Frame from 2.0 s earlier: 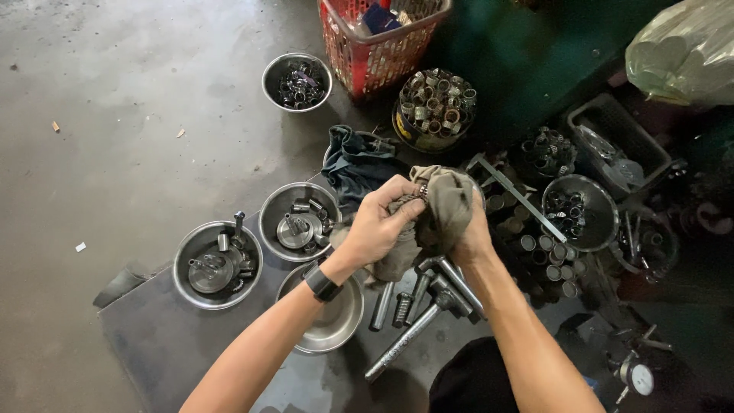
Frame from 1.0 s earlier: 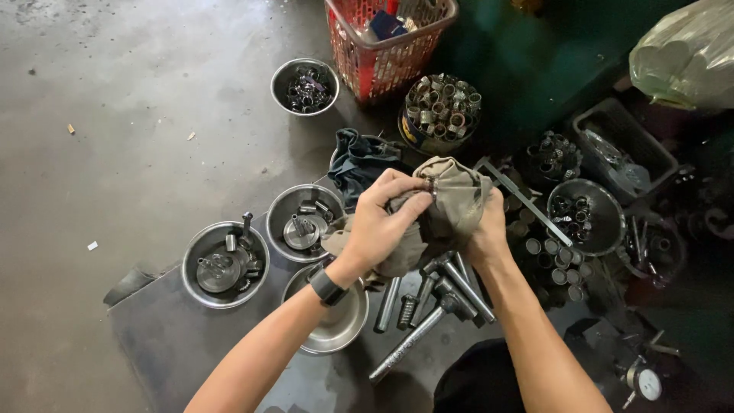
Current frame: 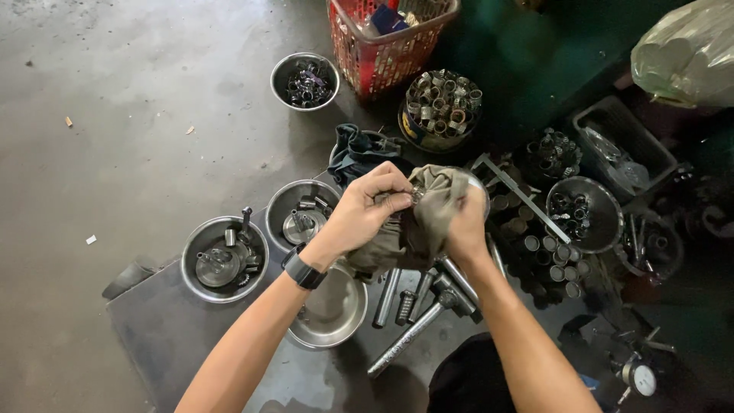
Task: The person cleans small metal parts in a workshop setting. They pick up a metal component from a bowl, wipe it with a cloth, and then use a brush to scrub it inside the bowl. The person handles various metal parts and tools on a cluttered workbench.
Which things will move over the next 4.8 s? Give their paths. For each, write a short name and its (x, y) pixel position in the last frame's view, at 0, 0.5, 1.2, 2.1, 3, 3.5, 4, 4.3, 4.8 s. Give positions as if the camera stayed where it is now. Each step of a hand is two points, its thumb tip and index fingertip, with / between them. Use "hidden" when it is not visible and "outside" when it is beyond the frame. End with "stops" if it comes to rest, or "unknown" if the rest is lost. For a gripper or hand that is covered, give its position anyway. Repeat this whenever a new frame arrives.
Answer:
khaki cleaning rag: (420, 216) (425, 226) (421, 211) (426, 207) (411, 203) (422, 201) (427, 206) (435, 202) (416, 214)
small needle bearing cage: (415, 195) (422, 195) (412, 191) (416, 191) (395, 171) (405, 176) (413, 184) (414, 181) (407, 184)
left hand: (409, 201)/(409, 196) (416, 201)/(412, 195) (410, 196)/(412, 197) (412, 197)/(412, 198) (390, 168)/(403, 169) (395, 182)/(402, 167) (408, 196)/(414, 170) (404, 186)/(404, 182) (402, 195)/(410, 174)
right hand: (435, 190)/(439, 188) (440, 196)/(442, 203) (417, 188)/(419, 181) (425, 192)/(427, 182) (419, 203)/(411, 190) (416, 192)/(430, 174) (419, 191)/(420, 172) (426, 196)/(439, 171) (418, 201)/(423, 175)

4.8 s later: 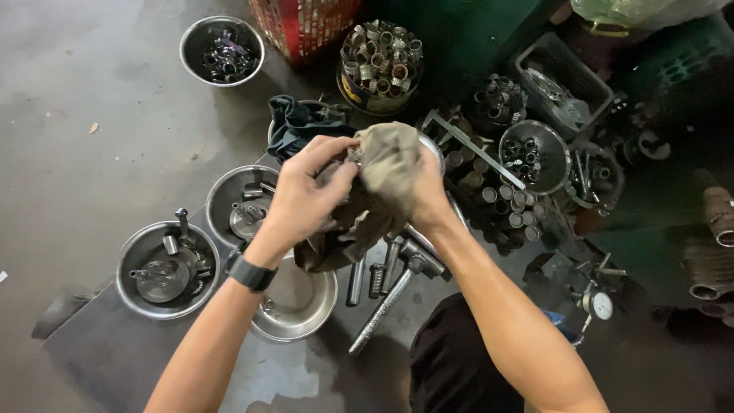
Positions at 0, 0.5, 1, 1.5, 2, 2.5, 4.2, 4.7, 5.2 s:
khaki cleaning rag: (369, 186) (374, 175) (378, 192) (381, 185) (368, 203) (308, 203) outside outside hidden
small needle bearing cage: (354, 156) (356, 151) (360, 155) (359, 148) (352, 149) (324, 149) hidden hidden hidden
left hand: (351, 168)/(355, 144) (353, 157)/(356, 149) (365, 171)/(368, 140) (365, 167)/(359, 143) (353, 158)/(360, 159) (306, 150)/(337, 158) unknown
right hand: (368, 172)/(369, 143) (360, 162)/(370, 141) (387, 152)/(373, 149) (380, 149)/(373, 158) (367, 158)/(361, 156) (319, 282)/(290, 260) outside outside unknown

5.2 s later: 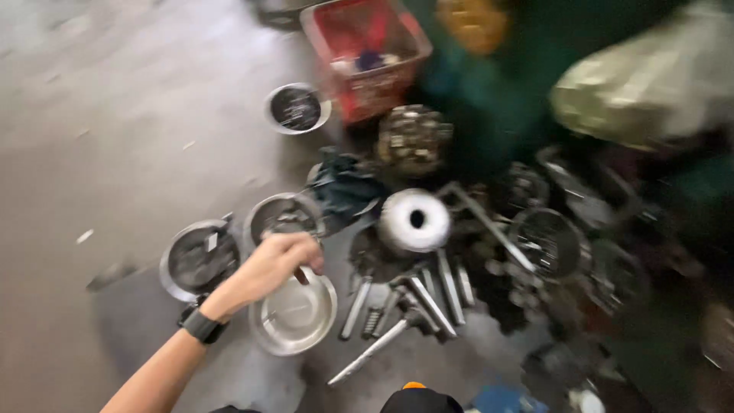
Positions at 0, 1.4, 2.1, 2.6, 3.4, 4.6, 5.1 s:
left hand: (305, 238)/(313, 258) (234, 315)/(241, 305) (247, 315)/(254, 306) stops

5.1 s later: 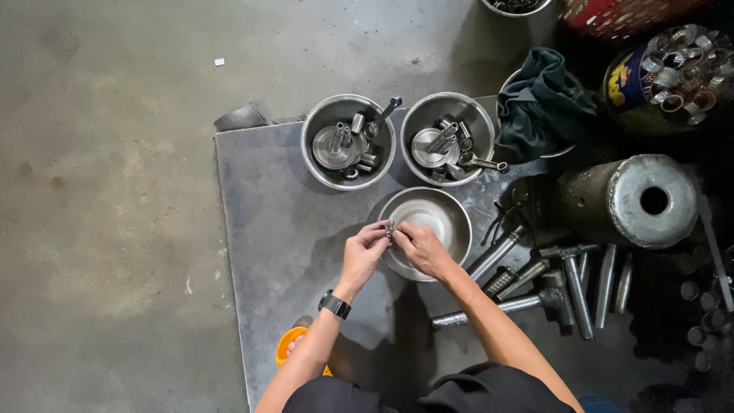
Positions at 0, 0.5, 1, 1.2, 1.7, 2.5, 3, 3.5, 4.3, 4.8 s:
right hand: (396, 234)/(401, 237) (398, 244)/(402, 233) (394, 246)/(396, 235) (394, 243)/(394, 237) (394, 228)/(398, 231) (396, 242)/(397, 238) (397, 230)/(398, 220) (399, 238)/(401, 230) stops

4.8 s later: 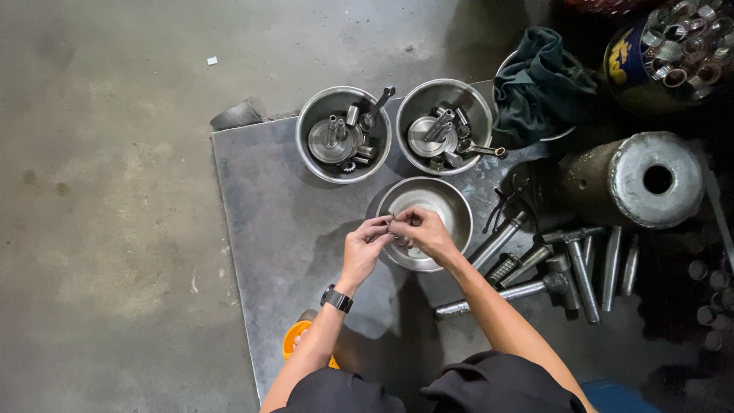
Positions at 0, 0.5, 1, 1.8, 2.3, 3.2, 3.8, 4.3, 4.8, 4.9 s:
black-handled pliers: (501, 204) (501, 204) (501, 204) (502, 193) (502, 187) (427, 253) (418, 227) stops
left hand: (390, 236)/(393, 229) (380, 228)/(382, 222) (386, 234)/(388, 224) (399, 232)/(402, 223) (396, 233)/(398, 225) (383, 215)/(392, 213) (390, 215)/(396, 212) (389, 211)/(392, 212) stops
right hand: (395, 227)/(396, 224) (399, 246)/(404, 236) (399, 226)/(395, 220) (481, 205)/(491, 196) (502, 198)/(522, 175) (422, 253)/(425, 260) (416, 236)/(426, 228) (414, 235)/(425, 231) stops

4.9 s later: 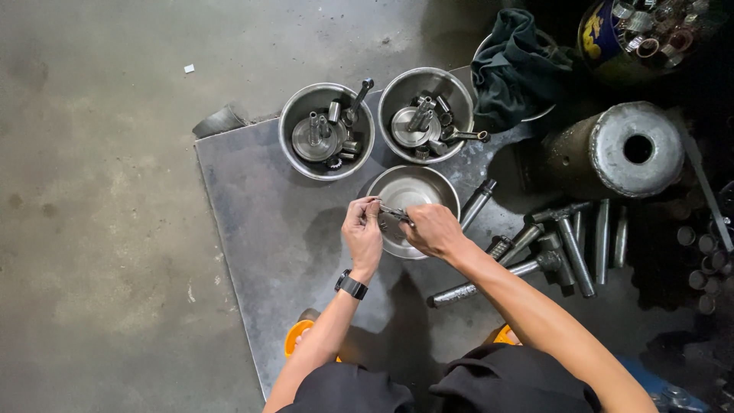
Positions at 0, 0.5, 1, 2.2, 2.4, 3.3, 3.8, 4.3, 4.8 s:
small needle bearing cage: (377, 205) (379, 206) (378, 205) (373, 216) (376, 216) (370, 216) (379, 215) (365, 215) (369, 218)
black-handled pliers: (405, 217) (406, 217) (500, 214) (493, 221) stops
left hand: (375, 201)/(379, 201) (378, 201)/(381, 205) (379, 201)/(382, 204) (369, 224)/(373, 214) (373, 226)/(377, 216) (366, 223)/(369, 214) (380, 228)/(383, 220) (362, 221)/(364, 213) (368, 224)/(371, 216)
right hand: (403, 225)/(417, 222) (404, 226)/(417, 221) (495, 222)/(508, 216) (385, 219)/(384, 213) (382, 219)/(385, 214) (396, 229)/(397, 223) (386, 220)/(387, 215) (390, 237)/(393, 232) (391, 213)/(390, 209)

